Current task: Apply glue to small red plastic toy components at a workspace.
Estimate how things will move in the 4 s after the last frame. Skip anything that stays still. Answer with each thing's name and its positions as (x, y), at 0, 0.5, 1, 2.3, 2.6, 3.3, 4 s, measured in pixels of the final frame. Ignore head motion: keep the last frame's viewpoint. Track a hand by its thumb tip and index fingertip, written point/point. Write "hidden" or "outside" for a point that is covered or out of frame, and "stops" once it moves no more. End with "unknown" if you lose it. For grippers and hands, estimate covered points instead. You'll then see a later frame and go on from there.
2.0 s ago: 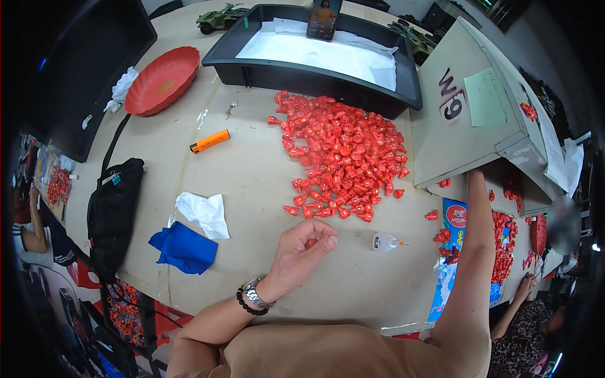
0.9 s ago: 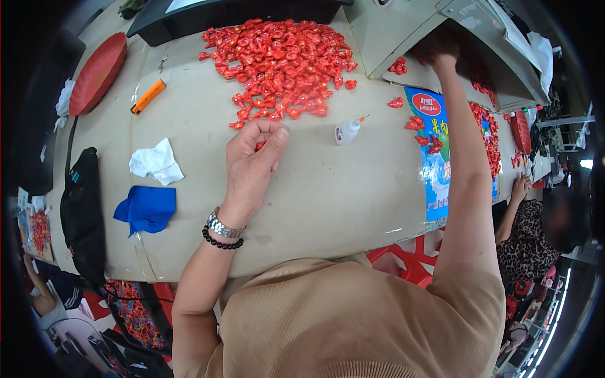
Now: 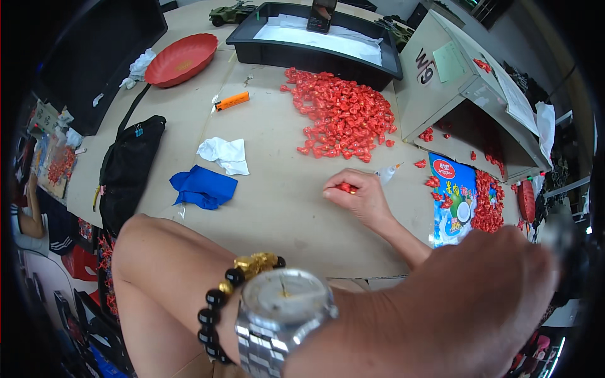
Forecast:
small glue bottle with orange nozzle: (386, 175) (386, 175) (386, 175) (386, 139) (391, 149) (369, 166) (370, 164)
handful of red plastic toy bodies: (357, 188) (365, 162) (373, 137) (304, 175) (306, 180) (312, 186) (313, 184)
handful of small red plastic parts: (347, 188) hidden hidden (332, 190) stops
red plastic toy body: hidden hidden hidden (321, 145) (323, 150) (328, 156) (329, 154)
left hand: (519, 288)/(514, 278) (460, 272)/(460, 269) (394, 158)/(396, 151) (313, 145)/(324, 138) (315, 150)/(326, 145) (318, 152)/(333, 154) (319, 152)/(333, 155)
right hand: (332, 191)/(332, 186) (302, 200)/(311, 195) (302, 205)/(313, 191) (375, 143)/(386, 115) (382, 154)/(394, 139) (365, 172)/(373, 158) (366, 171)/(375, 157)

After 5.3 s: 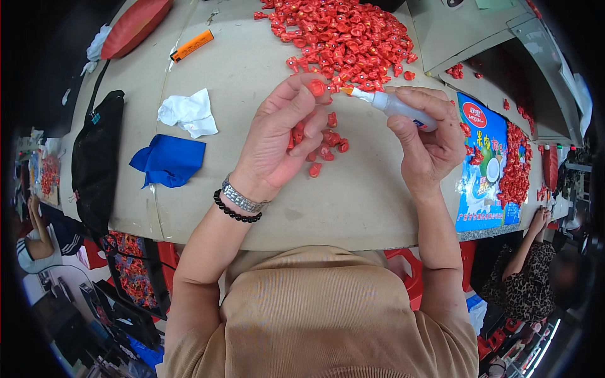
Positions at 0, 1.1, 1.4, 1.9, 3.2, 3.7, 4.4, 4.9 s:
small glue bottle with orange nozzle: (397, 106) (385, 107) (386, 107) (382, 108) (392, 103) stops
left hand: (305, 90)/(317, 77) (310, 95)/(316, 80) (309, 95)/(313, 76) (307, 96)/(309, 75) (295, 83)/(309, 101) (306, 92)/(309, 92) (314, 96)/(317, 96) (316, 97)/(318, 99)
right hand: (384, 120)/(403, 96) (378, 117)/(394, 96) (379, 115)/(394, 95) (377, 117)/(390, 98) (388, 107)/(393, 89) stops

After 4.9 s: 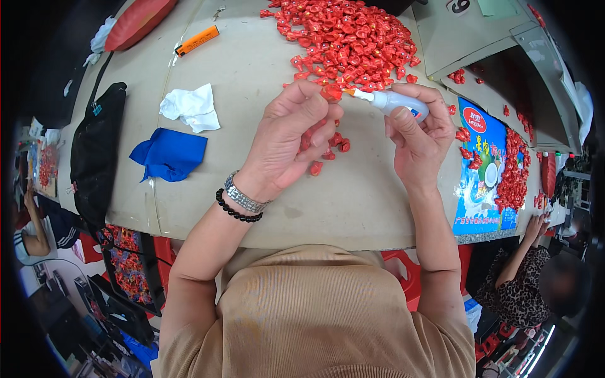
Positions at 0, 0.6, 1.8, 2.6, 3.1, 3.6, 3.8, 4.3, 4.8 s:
left hand: (320, 96)/(322, 98) (310, 85)/(320, 96) (308, 86)/(327, 117) (309, 87)/(323, 110) stops

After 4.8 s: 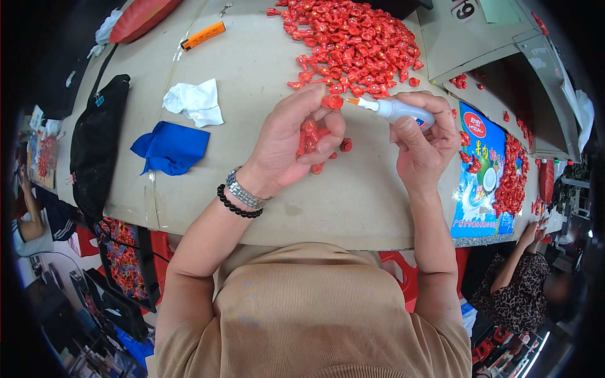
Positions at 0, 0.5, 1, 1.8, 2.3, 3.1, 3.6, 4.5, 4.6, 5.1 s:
small glue bottle with orange nozzle: (402, 112) (400, 113) (400, 112) (405, 112) (406, 112) (402, 112) (404, 95) (361, 123) (378, 115) (413, 117)
handful of red plastic toy bodies: (308, 136) (308, 136) (308, 136) (308, 135) (307, 135) (309, 135) (291, 117) (282, 112) (290, 118) (319, 142)
red plastic toy body: (333, 102) (332, 102) (332, 102) (331, 100) (325, 89) (327, 90) (299, 65) (287, 61) (298, 66) (342, 102)
left hand: (314, 87)/(328, 107) (313, 86)/(327, 109) (314, 87)/(331, 109) (313, 87)/(326, 110) (310, 84)/(320, 102) (313, 87)/(323, 103) (283, 67)/(299, 85) (265, 55)/(284, 86) (274, 59)/(294, 92) (321, 84)/(334, 125)
right hand: (399, 116)/(403, 99) (396, 117)/(401, 100) (396, 116)/(403, 100) (401, 115)/(408, 98) (402, 116)/(408, 100) (399, 116)/(404, 101) (396, 105)/(402, 78) (353, 126)/(350, 115) (356, 113)/(359, 104) (373, 109)/(377, 103)

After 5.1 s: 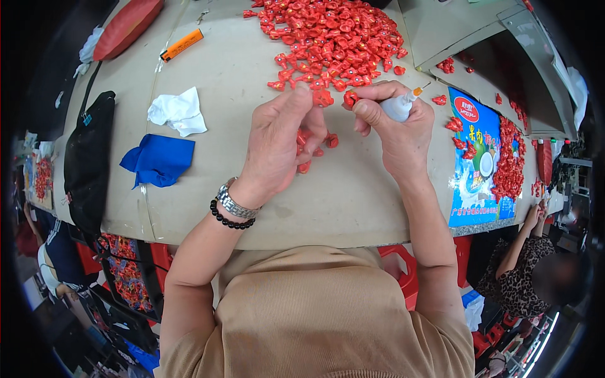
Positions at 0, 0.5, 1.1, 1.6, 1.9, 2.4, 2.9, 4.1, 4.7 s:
small glue bottle with orange nozzle: (398, 107) (404, 114) (391, 126) (377, 129) (374, 129) (372, 141) (378, 135) (392, 119) (456, 98)
handful of red plastic toy bodies: (302, 142) hidden hidden hidden hidden hidden hidden (295, 130) (269, 136)
red plastic toy body: (321, 98) (328, 97) (334, 107) (331, 116) (330, 117) (331, 128) (337, 110) (337, 123) (436, 100)
small round red plastic part: (351, 99) (356, 99) (347, 106) (341, 117) (339, 117) (339, 129) (346, 111) (349, 122) (442, 99)
left hand: (297, 82)/(316, 123) (312, 91)/(323, 111) (326, 108)/(325, 118) (328, 117)/(320, 129) (326, 116)/(320, 128) (327, 129)/(320, 139) (326, 109)/(330, 106) (333, 127)/(338, 115) (292, 105)/(299, 77)
right hand: (355, 102)/(359, 96) (359, 104)/(364, 99) (346, 115)/(357, 107) (338, 125)/(350, 121) (338, 125)/(349, 121) (334, 139)/(351, 130) (344, 115)/(355, 102) (347, 126)/(357, 117) (443, 110)/(445, 106)

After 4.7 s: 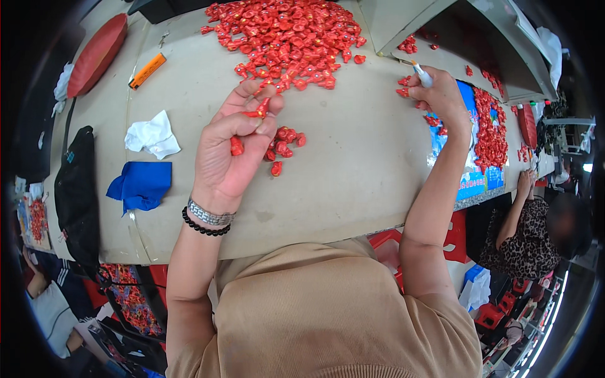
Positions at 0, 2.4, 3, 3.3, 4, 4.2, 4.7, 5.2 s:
small glue bottle with orange nozzle: (423, 77) (343, 89) (338, 92) (338, 93) (339, 90) stops
handful of red plastic toy bodies: (237, 146) (251, 139) (252, 141) (252, 141) (249, 139) (248, 140) (230, 114) (228, 114)
red plastic toy body: (260, 111) (268, 96) (271, 98) (270, 99) (268, 95) stops
left hand: (253, 112)/(257, 84) (246, 95)/(264, 93) (254, 97)/(268, 99) (255, 96)/(267, 101) (253, 96)/(262, 93) (252, 95)/(261, 90) (256, 96)/(259, 86) (259, 100)/(254, 87)
right hand: (412, 91)/(413, 87) (333, 102)/(349, 82) (328, 104)/(342, 83) (329, 103)/(341, 85) (329, 102)/(342, 82) (331, 102)/(344, 82) stops

